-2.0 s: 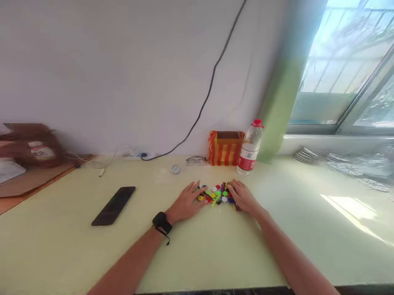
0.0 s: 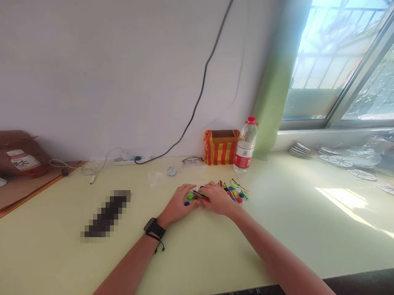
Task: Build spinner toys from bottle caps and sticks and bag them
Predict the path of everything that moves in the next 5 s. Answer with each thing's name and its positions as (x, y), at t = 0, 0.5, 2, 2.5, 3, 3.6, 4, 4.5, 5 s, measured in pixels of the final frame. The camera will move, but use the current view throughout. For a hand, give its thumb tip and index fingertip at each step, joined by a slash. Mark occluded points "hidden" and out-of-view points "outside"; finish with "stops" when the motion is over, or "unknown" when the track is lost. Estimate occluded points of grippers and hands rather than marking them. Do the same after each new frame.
pile of colorful caps and sticks: (227, 193) (227, 194) (218, 198) (211, 197) (210, 197) (210, 198) (212, 197) (211, 196) (220, 193)
left hand: (198, 202)/(198, 188) (197, 200)/(198, 192) (204, 208)/(207, 198) (193, 204)/(195, 201) (193, 210)/(194, 188) (194, 207)/(195, 191) (206, 214)/(208, 210) (194, 203)/(199, 191) (197, 205)/(200, 189)
right hand: (202, 200)/(200, 199) (209, 194)/(207, 197) (221, 185)/(219, 188) (216, 199)/(210, 198) (216, 197)/(211, 196) (217, 197)/(213, 197) (220, 193)/(216, 193) (213, 199)/(209, 200) (204, 209)/(205, 205)

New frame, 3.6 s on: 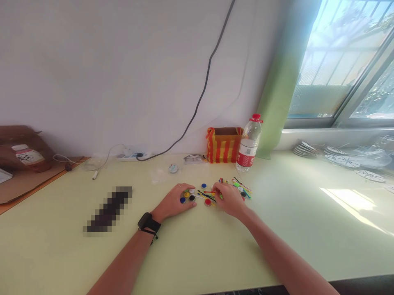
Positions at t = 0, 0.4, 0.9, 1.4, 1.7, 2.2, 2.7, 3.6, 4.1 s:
pile of colorful caps and sticks: (211, 195) (214, 195) (212, 193) (222, 191) (223, 191) (220, 193) (219, 194) (217, 193) (216, 194)
left hand: (195, 204)/(196, 188) (207, 211)/(209, 207) (195, 200)/(201, 188) (198, 202)/(201, 186) (198, 197)/(203, 187) (202, 202)/(204, 192) (198, 193)/(199, 184) (207, 205)/(209, 188) (204, 199)/(206, 184)
right hand: (218, 194)/(215, 194) (221, 191)/(218, 191) (214, 197)/(211, 198) (205, 206)/(206, 202) (204, 204)/(204, 199) (227, 184)/(222, 184) (235, 183)/(231, 181) (220, 192)/(219, 180) (223, 182)/(222, 175)

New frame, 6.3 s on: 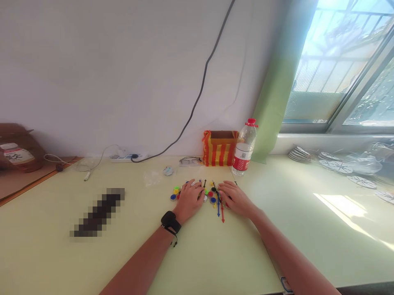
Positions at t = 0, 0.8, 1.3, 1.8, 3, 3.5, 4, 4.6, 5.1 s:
red bottle cap: hidden (228, 204) (228, 204) (228, 204) (228, 204) (228, 204) (223, 214) (215, 227) (209, 223)
left hand: (204, 191)/(207, 191) (200, 199)/(204, 194) (210, 201)/(214, 192) (200, 195)/(207, 186) (197, 197)/(198, 185) (221, 229)/(223, 226) (218, 220)/(221, 206) (214, 234)/(218, 229) (209, 232)/(210, 227)
right hand: (222, 192)/(215, 190) (226, 194)/(223, 194) (217, 187)/(211, 183) (213, 181)/(209, 183) (227, 179)/(222, 178) (234, 193)/(233, 195) (226, 203)/(225, 204) (243, 192)/(239, 191) (243, 188)/(242, 189)

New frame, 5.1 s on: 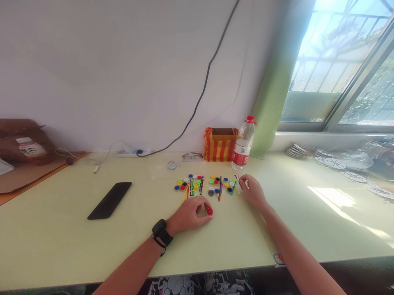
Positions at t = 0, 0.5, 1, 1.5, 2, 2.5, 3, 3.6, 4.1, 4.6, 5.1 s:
red bottle cap: (210, 211) (207, 205) (208, 203) (208, 205) (208, 205) (209, 199) (211, 201) (208, 210) (207, 209) (210, 208) (226, 201)
red plastic stick: hidden (230, 179) (204, 206) (207, 204) (209, 204) (208, 199) (211, 201) (208, 210) (208, 208) (210, 207) (255, 182)
left hand: (210, 218)/(210, 214) (212, 214)/(210, 207) (214, 212)/(216, 203) (212, 209)/(213, 207) (209, 201)/(210, 199) (209, 200)/(209, 198) (210, 203)/(211, 200) (212, 216)/(210, 214) (208, 213)/(210, 208) (213, 211)/(212, 202) (210, 206)/(210, 209)
right hand: (241, 181)/(241, 183) (230, 185)/(230, 184) (212, 206)/(209, 202) (212, 206)/(213, 207) (216, 199)/(215, 195) (219, 196)/(232, 214) (213, 205)/(212, 202) (216, 207)/(215, 209) (233, 189)/(230, 189) (214, 208)/(213, 211) (259, 185)/(260, 189)

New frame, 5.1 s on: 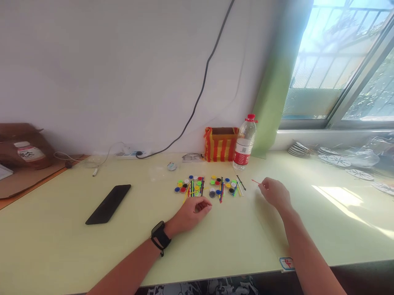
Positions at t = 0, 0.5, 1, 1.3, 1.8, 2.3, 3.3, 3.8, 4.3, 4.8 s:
red bottle cap: (229, 202) (245, 196) (259, 190) stops
black bottle cap: (231, 190) (231, 190) (232, 193) (214, 213) stops
black plastic stick: (241, 182) (241, 182) (241, 182) (241, 182) (241, 182) (241, 180) (213, 212) (211, 211) (210, 208) (212, 206)
left hand: (212, 208)/(211, 211) (211, 210)/(211, 213) (213, 210)/(213, 207) (216, 220)/(215, 209) (215, 217)/(215, 212) (215, 217)/(214, 212) (215, 219)/(217, 215) (215, 217)/(216, 214) (215, 215)/(215, 214) (216, 218)/(215, 214)
right hand: (262, 185)/(263, 189) (241, 188)/(237, 187) (228, 194)/(227, 195) (216, 210)/(215, 211) (247, 187)/(247, 190) (249, 186)/(248, 190) (221, 217)/(223, 214) (219, 215)/(219, 215) stops

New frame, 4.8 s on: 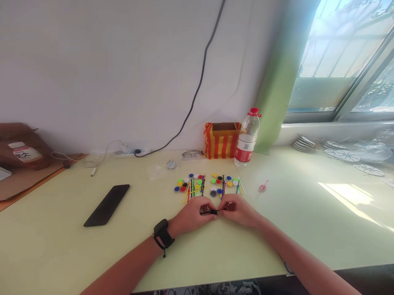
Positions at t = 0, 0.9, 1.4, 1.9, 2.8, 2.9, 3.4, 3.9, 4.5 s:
black bottle cap: (214, 212) (214, 208) (215, 209) (214, 210) (214, 209) (214, 210) (219, 200) (253, 181) hidden
black plastic stick: (212, 211) (211, 209) (213, 210) (216, 209) (213, 210) (213, 210) (217, 201) (251, 180) hidden
left hand: (217, 218)/(216, 214) (216, 211)/(216, 212) (215, 215)/(216, 217) (212, 206)/(214, 201) (210, 200)/(212, 195) (210, 200)/(212, 196) (208, 196)/(211, 195) (209, 198)/(212, 196) (209, 202)/(211, 204)
right hand: (221, 213)/(220, 213) (222, 209)/(221, 211) (224, 210)/(221, 211) (222, 201)/(223, 207) (220, 207)/(216, 200) (220, 210)/(217, 210) (225, 201)/(227, 205) (262, 182)/(256, 180) (245, 185)/(241, 185)

